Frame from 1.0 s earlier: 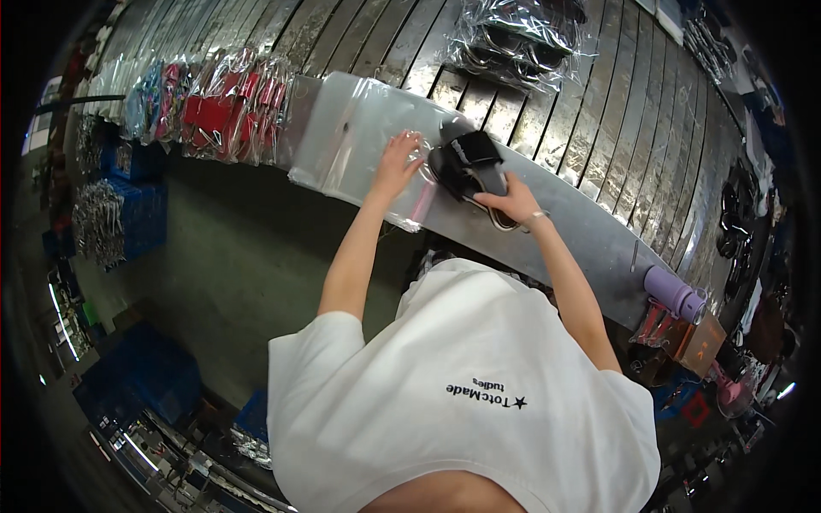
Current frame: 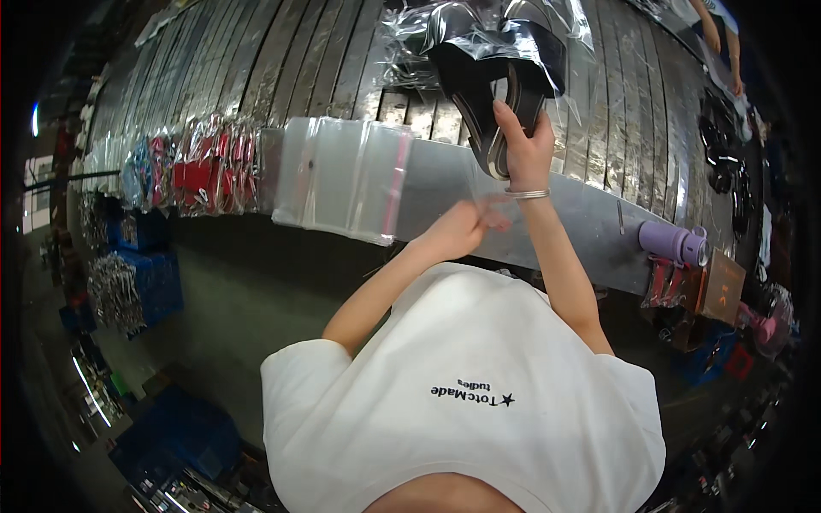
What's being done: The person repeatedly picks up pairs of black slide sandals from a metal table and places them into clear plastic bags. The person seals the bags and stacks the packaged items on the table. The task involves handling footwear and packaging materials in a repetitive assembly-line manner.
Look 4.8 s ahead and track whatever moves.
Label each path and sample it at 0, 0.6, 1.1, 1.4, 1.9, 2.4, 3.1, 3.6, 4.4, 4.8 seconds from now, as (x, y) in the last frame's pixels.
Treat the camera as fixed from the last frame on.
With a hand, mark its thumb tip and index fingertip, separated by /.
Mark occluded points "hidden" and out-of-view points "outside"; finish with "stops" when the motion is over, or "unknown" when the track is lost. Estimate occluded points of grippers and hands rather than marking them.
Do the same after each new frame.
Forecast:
pair of black slide sandals: (498, 83) (511, 144) (507, 145) (507, 145) (503, 147) (442, 68) (394, 48) stops
clear plastic bag: (494, 96) (507, 163) (506, 168) (505, 171) (499, 161) (439, 76) (393, 52) stops
pair of black slide sandals: hidden hidden hidden hidden (526, 32) (526, 32) (511, 122) (459, 179) (391, 181) (449, 87)
clear plastic bag: (343, 177) (343, 177) (343, 177) (343, 177) (343, 177) (343, 177) (343, 177) (343, 177) (333, 175) (451, 97)
left hand: (485, 209)/(487, 178) (480, 198)/(482, 195) (453, 207)/(459, 213) (451, 206)/(454, 211) (450, 192)/(457, 187) (408, 82)/(405, 99) (430, 107)/(473, 115) (436, 175)/(425, 178) (367, 174)/(374, 165) (467, 209)/(458, 181)
right hand: (498, 109)/(508, 109) (518, 198)/(536, 173) (483, 230)/(488, 226) (493, 251)/(498, 246) (543, 211)/(540, 200) (501, 82)/(505, 92) (530, 109)/(525, 73) (486, 208)/(498, 191) (411, 208)/(427, 186) (464, 123)/(481, 126)

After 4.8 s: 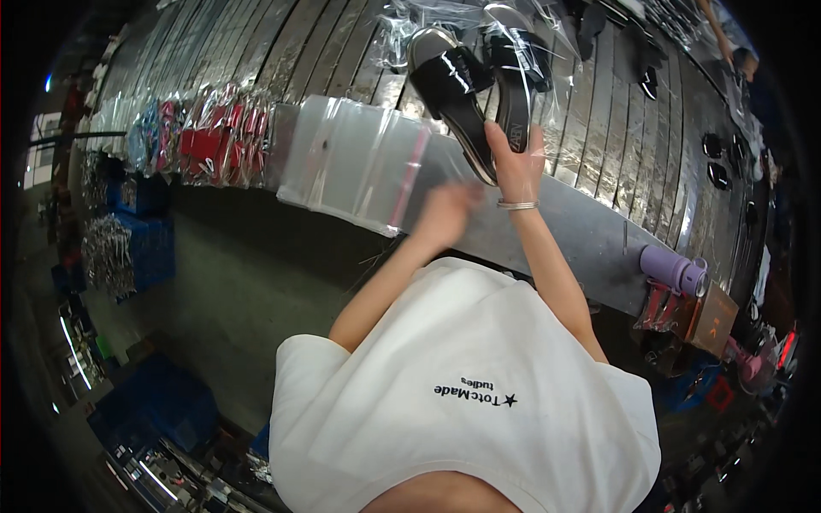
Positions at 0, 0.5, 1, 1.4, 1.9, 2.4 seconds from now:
pair of black slide sandals: (485, 87) (506, 168) (505, 141) (505, 141) (500, 153) (473, 70)
clear plastic bag: (481, 96) (503, 193) (504, 166) (501, 171) (495, 161) (471, 79)
left hand: (481, 209)/(475, 181) (474, 205)/(479, 196) (451, 199)/(462, 207) (447, 206)/(457, 214) (441, 173)/(446, 174) (451, 69)/(446, 58)
right hand: (492, 125)/(507, 130) (507, 201)/(540, 182) (472, 239)/(478, 233) (498, 259)/(501, 255) (532, 204)/(533, 199) (469, 71)/(479, 51)

